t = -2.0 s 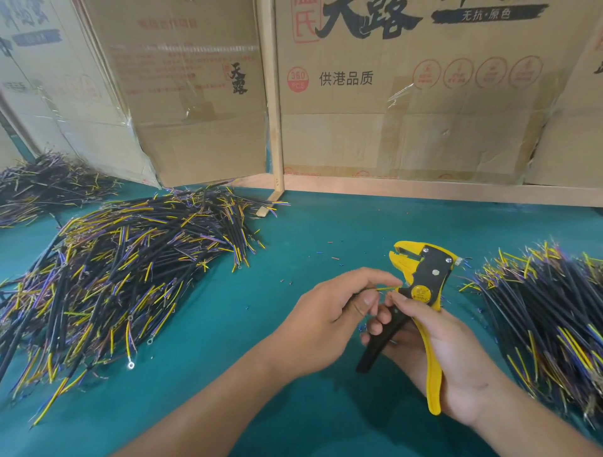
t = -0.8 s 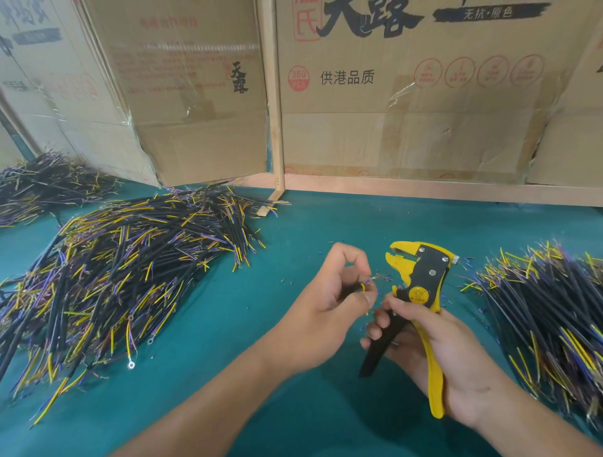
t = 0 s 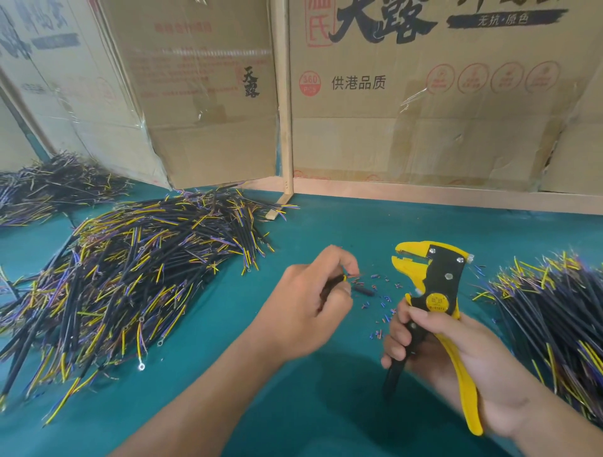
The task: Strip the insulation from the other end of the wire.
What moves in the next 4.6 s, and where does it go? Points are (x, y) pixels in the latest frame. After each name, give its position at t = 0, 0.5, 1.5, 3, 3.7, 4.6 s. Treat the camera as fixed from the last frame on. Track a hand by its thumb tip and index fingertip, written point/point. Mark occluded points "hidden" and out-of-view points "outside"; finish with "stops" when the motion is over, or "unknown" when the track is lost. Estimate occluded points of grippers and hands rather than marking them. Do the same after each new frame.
yellow and black wire stripper: (436, 304) (425, 330) (427, 324) (412, 338) (415, 337) (434, 311)
black wire with yellow and colored leads: (330, 285) (332, 290) (333, 285) (333, 295) (329, 295) (312, 283)
left hand: (342, 279)/(354, 272) (346, 288)/(355, 284) (349, 287)/(357, 263) (354, 312)/(363, 261) (355, 316)/(365, 261) (331, 296)/(338, 257)
right hand: (397, 315)/(396, 323) (395, 350)/(391, 356) (389, 327)/(414, 363) (382, 354)/(373, 369) (378, 346)/(399, 377) (399, 315)/(414, 352)

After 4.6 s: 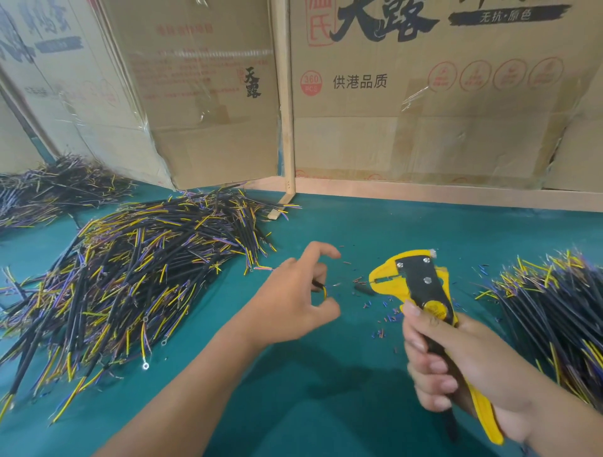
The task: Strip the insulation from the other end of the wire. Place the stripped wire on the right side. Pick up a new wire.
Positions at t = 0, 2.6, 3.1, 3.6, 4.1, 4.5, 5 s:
yellow and black wire stripper: (434, 311) hidden (421, 313) (418, 314) stops
black wire with yellow and colored leads: (313, 283) (434, 289) hidden hidden hidden hidden hidden
black wire with yellow and colored leads: hidden hidden hidden hidden (308, 184) (347, 280) (347, 285)
left hand: (332, 296)/(339, 256) (508, 244)/(483, 260) (253, 243)/(241, 240) (250, 240)/(245, 241) (310, 205)/(321, 185) (354, 247)/(356, 279) (352, 251)/(356, 287)

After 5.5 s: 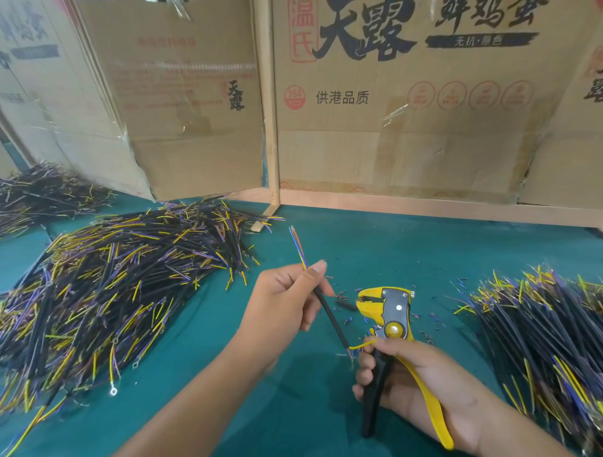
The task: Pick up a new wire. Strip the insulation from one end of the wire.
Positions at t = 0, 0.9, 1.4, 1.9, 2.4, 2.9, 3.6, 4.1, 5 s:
yellow and black wire stripper: (394, 331) (393, 332) (392, 332) (439, 311) (441, 312) (418, 317) (406, 323) (403, 330) (421, 321)
black wire with yellow and colored leads: (320, 296) (364, 292) (372, 302) (377, 309) (343, 274) (329, 281) (321, 274) (339, 285) (361, 323)
left hand: (320, 262)/(327, 297) (374, 361)/(366, 278) (355, 310)/(361, 325) (375, 307)/(364, 299) (341, 272)/(334, 277) (333, 277)/(344, 285) (327, 270)/(335, 277) (345, 286)/(348, 294) (373, 322)/(378, 331)
right hand: (368, 354)/(361, 358) (371, 325)/(358, 347) (364, 332)/(355, 351) (411, 304)/(402, 313) (420, 300)/(409, 311) (395, 311)/(384, 325) (383, 331)/(370, 339) (376, 337)/(361, 346) (382, 322)/(378, 328)

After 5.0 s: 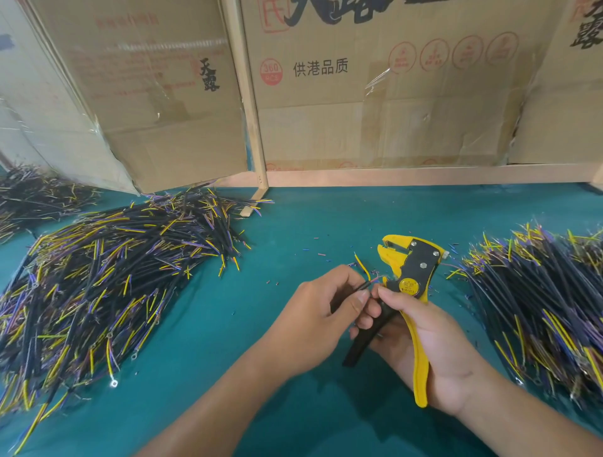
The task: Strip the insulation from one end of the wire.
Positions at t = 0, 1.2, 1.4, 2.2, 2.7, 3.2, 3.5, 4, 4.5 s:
yellow and black wire stripper: (409, 287) (407, 293) (407, 294) (409, 295) (415, 289) (412, 293) (411, 292) (388, 314) (386, 315)
black wire with yellow and colored leads: (351, 295) (358, 289) (357, 291) (344, 303) (344, 299) (350, 301) (338, 298) (313, 274) (317, 272)
left hand: (362, 293)/(369, 301) (371, 290)/(373, 328) (372, 294)/(373, 327) (376, 315)/(370, 329) (380, 312)/(366, 318) (383, 298)/(370, 312) (368, 306)/(353, 298) (340, 278)/(328, 255) (341, 270)/(330, 251)
right hand: (370, 291)/(368, 298) (366, 301)/(364, 313) (361, 302)/(365, 315) (361, 306)/(364, 313) (378, 301)/(370, 297) (366, 301)/(372, 314) (364, 300)/(366, 311) (359, 336)/(357, 342) (357, 335)/(352, 341)

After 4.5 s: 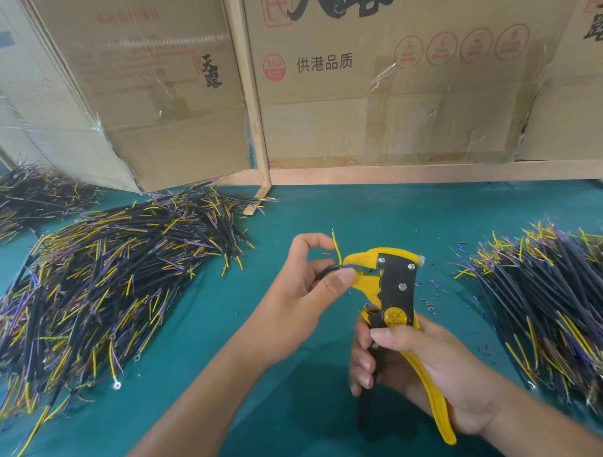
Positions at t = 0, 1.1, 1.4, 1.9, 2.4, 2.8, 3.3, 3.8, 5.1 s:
yellow and black wire stripper: (395, 318) (406, 306) (395, 317) (401, 320) (408, 305) (414, 298) (506, 243) (398, 312) (401, 323)
black wire with yellow and colored leads: (323, 273) (322, 271) (326, 274) (321, 278) (319, 285) (310, 278) (218, 233) (294, 278) (298, 290)
left hand: (348, 271)/(337, 251) (343, 264)/(340, 247) (349, 270)/(345, 250) (349, 274)/(343, 250) (362, 308)/(340, 268) (333, 268)/(327, 283) (244, 232)/(251, 245) (327, 269)/(330, 279) (331, 279)/(334, 292)
right hand: (365, 339)/(360, 345) (374, 323)/(366, 331) (365, 338)/(358, 344) (369, 338)/(372, 352) (372, 310)/(399, 346) (381, 300)/(403, 340) (458, 241)/(468, 283) (370, 331)/(363, 347) (365, 333)/(375, 363)

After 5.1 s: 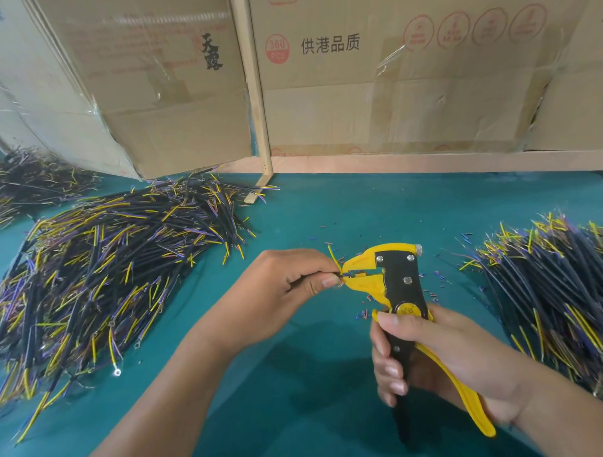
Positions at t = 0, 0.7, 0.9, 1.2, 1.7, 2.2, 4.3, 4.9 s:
yellow and black wire stripper: (408, 314) (411, 304) (414, 300) (413, 300) (423, 295) (411, 309) (403, 314) (406, 316)
black wire with yellow and colored leads: (301, 279) (299, 284) (298, 276) (291, 272) (279, 269) (283, 269) (307, 270) (307, 270)
left hand: (335, 268)/(338, 281) (333, 278)/(337, 284) (331, 271)/(338, 279) (326, 266)/(331, 283) (314, 259)/(317, 275) (316, 263)/(318, 277) (336, 260)/(329, 274) (332, 268)/(334, 282)
right hand: (371, 324)/(380, 354) (375, 316)/(406, 349) (379, 305)/(407, 343) (379, 306)/(402, 346) (385, 304)/(410, 342) (380, 317)/(382, 347) (378, 307)/(368, 345) unknown

